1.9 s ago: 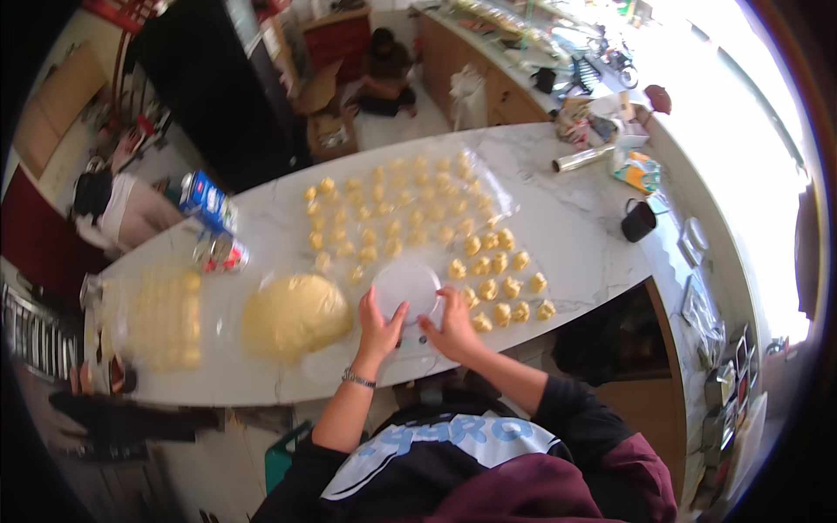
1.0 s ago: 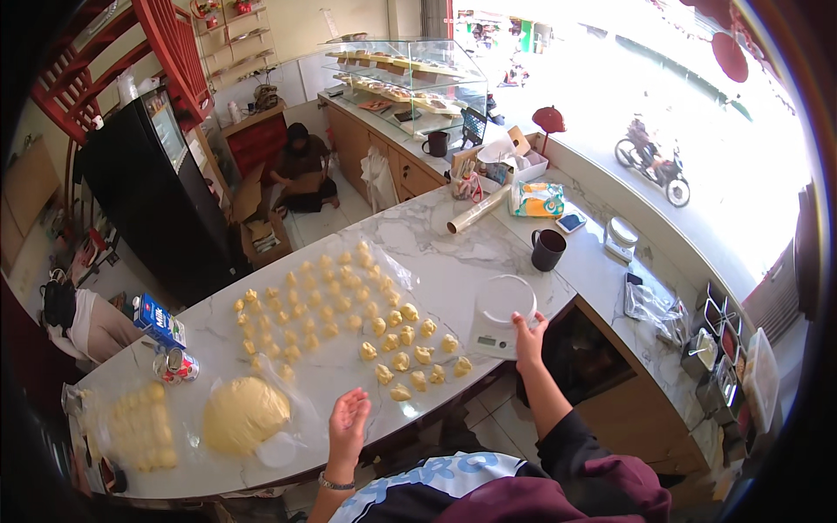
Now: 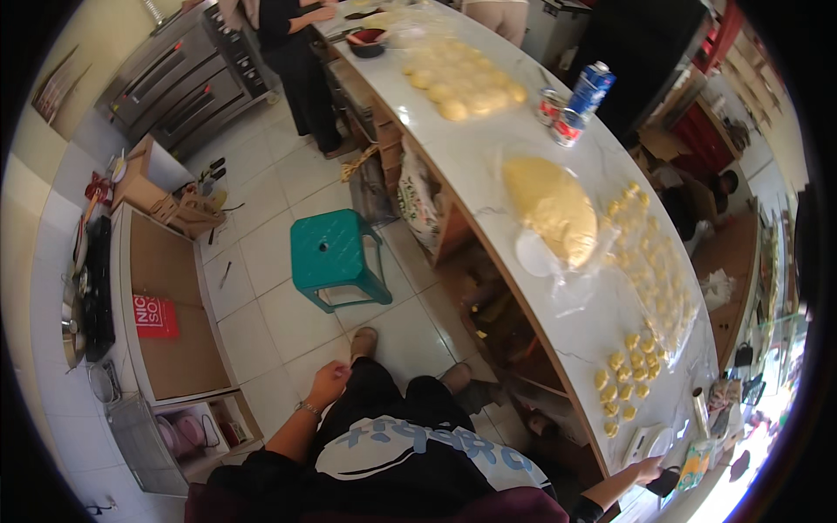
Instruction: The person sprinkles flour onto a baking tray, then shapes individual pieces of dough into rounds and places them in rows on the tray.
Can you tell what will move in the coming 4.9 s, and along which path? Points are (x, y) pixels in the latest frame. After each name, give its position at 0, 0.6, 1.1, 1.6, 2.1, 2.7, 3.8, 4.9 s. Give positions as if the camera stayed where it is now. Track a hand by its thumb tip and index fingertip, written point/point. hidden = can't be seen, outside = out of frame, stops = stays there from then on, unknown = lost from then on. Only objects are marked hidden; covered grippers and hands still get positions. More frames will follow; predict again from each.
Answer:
teal plastic stool: (335, 258) (335, 260) (368, 304) (434, 399) (438, 409) stops
large metal baking tray: (351, 89) (351, 89) (351, 89) (351, 89) (351, 89) (351, 89) (330, 97) (314, 113)
left hand: (350, 372)/(345, 369) (224, 392)/(226, 392) (219, 379)/(223, 380) (243, 345)/(244, 342) (286, 237)/(287, 236) (338, 89)/(344, 101) (292, 97)/(300, 107) (305, 93)/(304, 110)
right hand: (666, 454)/(657, 463) (317, 276)/(324, 261) (328, 329)/(349, 306) (389, 410)/(420, 405) (403, 275)/(408, 284) (375, 122)/(384, 140) (337, 160)/(339, 165) (334, 153)/(340, 181)

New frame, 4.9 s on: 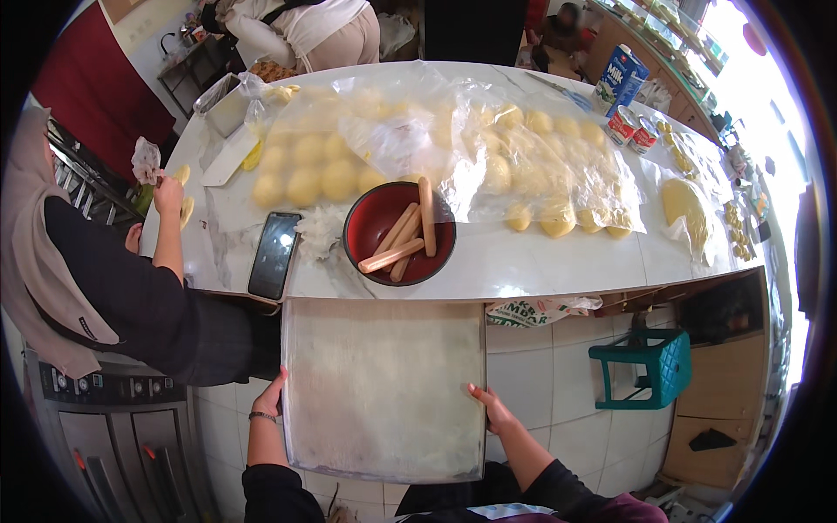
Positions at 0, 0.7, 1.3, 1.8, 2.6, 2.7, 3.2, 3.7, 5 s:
large metal baking tray: (383, 388) (388, 409) (436, 488) (572, 517) (676, 436) (680, 425) (688, 384) (678, 369) (709, 352)
left hand: (283, 366)/(299, 376) (285, 389)/(307, 393) unknown
right hand: (468, 384)/(475, 385) (471, 372)/(473, 368) (496, 449)/(491, 432) (597, 474)/(578, 470) (677, 452)/(664, 449) (681, 441)/(670, 438) (695, 385)/(684, 390) (697, 359)/(683, 367) (715, 377)/(712, 378)

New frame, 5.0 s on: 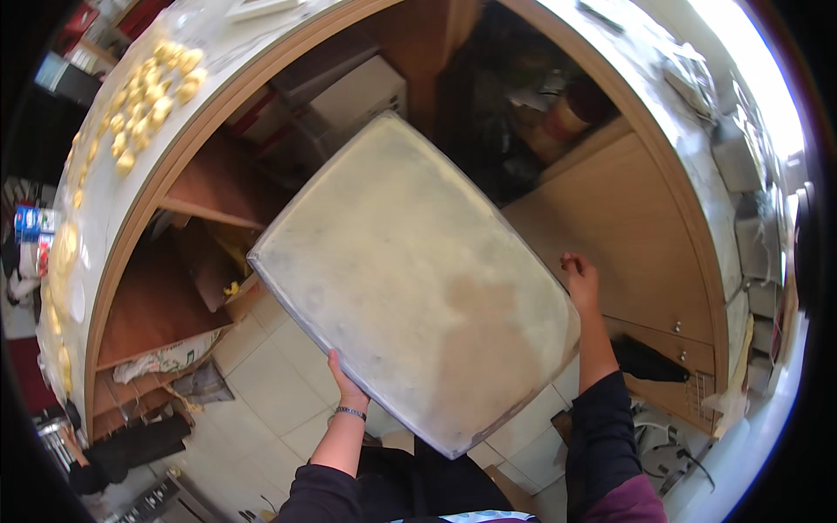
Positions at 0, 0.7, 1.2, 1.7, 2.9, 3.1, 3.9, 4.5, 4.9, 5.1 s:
large metal baking tray: (416, 281) (450, 257) (449, 245) stops
left hand: (328, 351)/(349, 335) (356, 302)/(365, 309) (317, 303)/(314, 296) (434, 362)/(426, 355) outside outside outside outside outside outside
right hand: (564, 259)/(561, 261) (512, 489)/(512, 481) outside (188, 510)/(190, 495) outside (286, 522)/(283, 515) outside outside outside unknown

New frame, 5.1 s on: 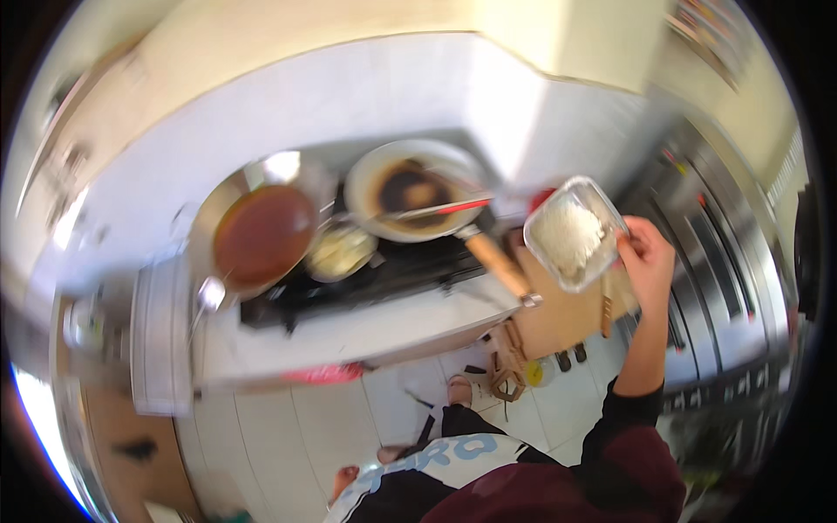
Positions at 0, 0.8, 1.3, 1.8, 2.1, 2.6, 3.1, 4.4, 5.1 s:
small metal flour container: (574, 233) outside outside outside outside outside outside hidden hidden
left hand: (353, 459)/(354, 458) outside outside outside outside outside outside outside outside
right hand: (617, 237)/(617, 227) outside outside outside outside outside outside (183, 493)/(182, 490) (165, 498)/(166, 494)

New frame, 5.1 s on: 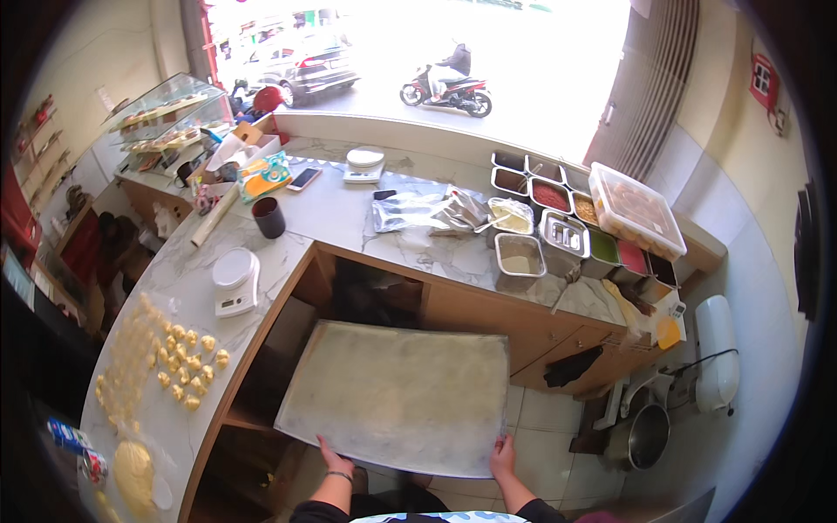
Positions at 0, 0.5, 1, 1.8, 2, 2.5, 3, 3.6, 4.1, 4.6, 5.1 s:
large metal baking tray: (399, 396) (425, 419) (430, 470) (453, 473) (439, 472) (426, 418) (400, 391) (300, 391) (300, 437) (327, 456) (304, 446)
left hand: (316, 434)/(333, 428) (256, 444)/(290, 453) (260, 473)/(294, 481) (294, 496)/(306, 500) (296, 498)/(304, 497) (284, 504)/(295, 496) (235, 485)/(246, 480) (115, 465)/(114, 418) (122, 475)/(141, 453) (126, 444)/(149, 451) unknown
right hand: (499, 439)/(502, 439) (562, 460)/(568, 455) (605, 517)/(608, 496) (646, 480)/(631, 448) (646, 466)/(634, 444) (647, 430)/(634, 421) (598, 444)/(580, 440) (486, 471)/(465, 466) (495, 494)/(473, 500) (508, 501)/(502, 520) (512, 512)/outside

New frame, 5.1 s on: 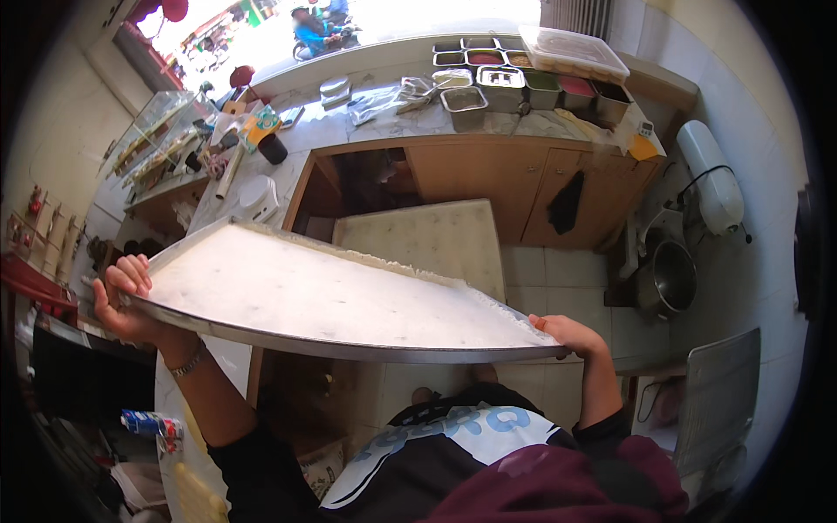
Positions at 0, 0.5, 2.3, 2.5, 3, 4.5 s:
large metal baking tray: (333, 293) (358, 257) (387, 258) (404, 210) (400, 221) (400, 265)
left hand: (102, 275)/(129, 292) (141, 175)/(170, 206) (314, 400)/(335, 389) (327, 395)/(347, 374) (320, 392)/(341, 372) (289, 305)/(270, 296)
right hand: (527, 312)/(528, 335) (502, 327)/(491, 329) (580, 208)/(574, 194) (640, 93)/(613, 106) (621, 119)/(589, 120) (536, 335)/(523, 344)

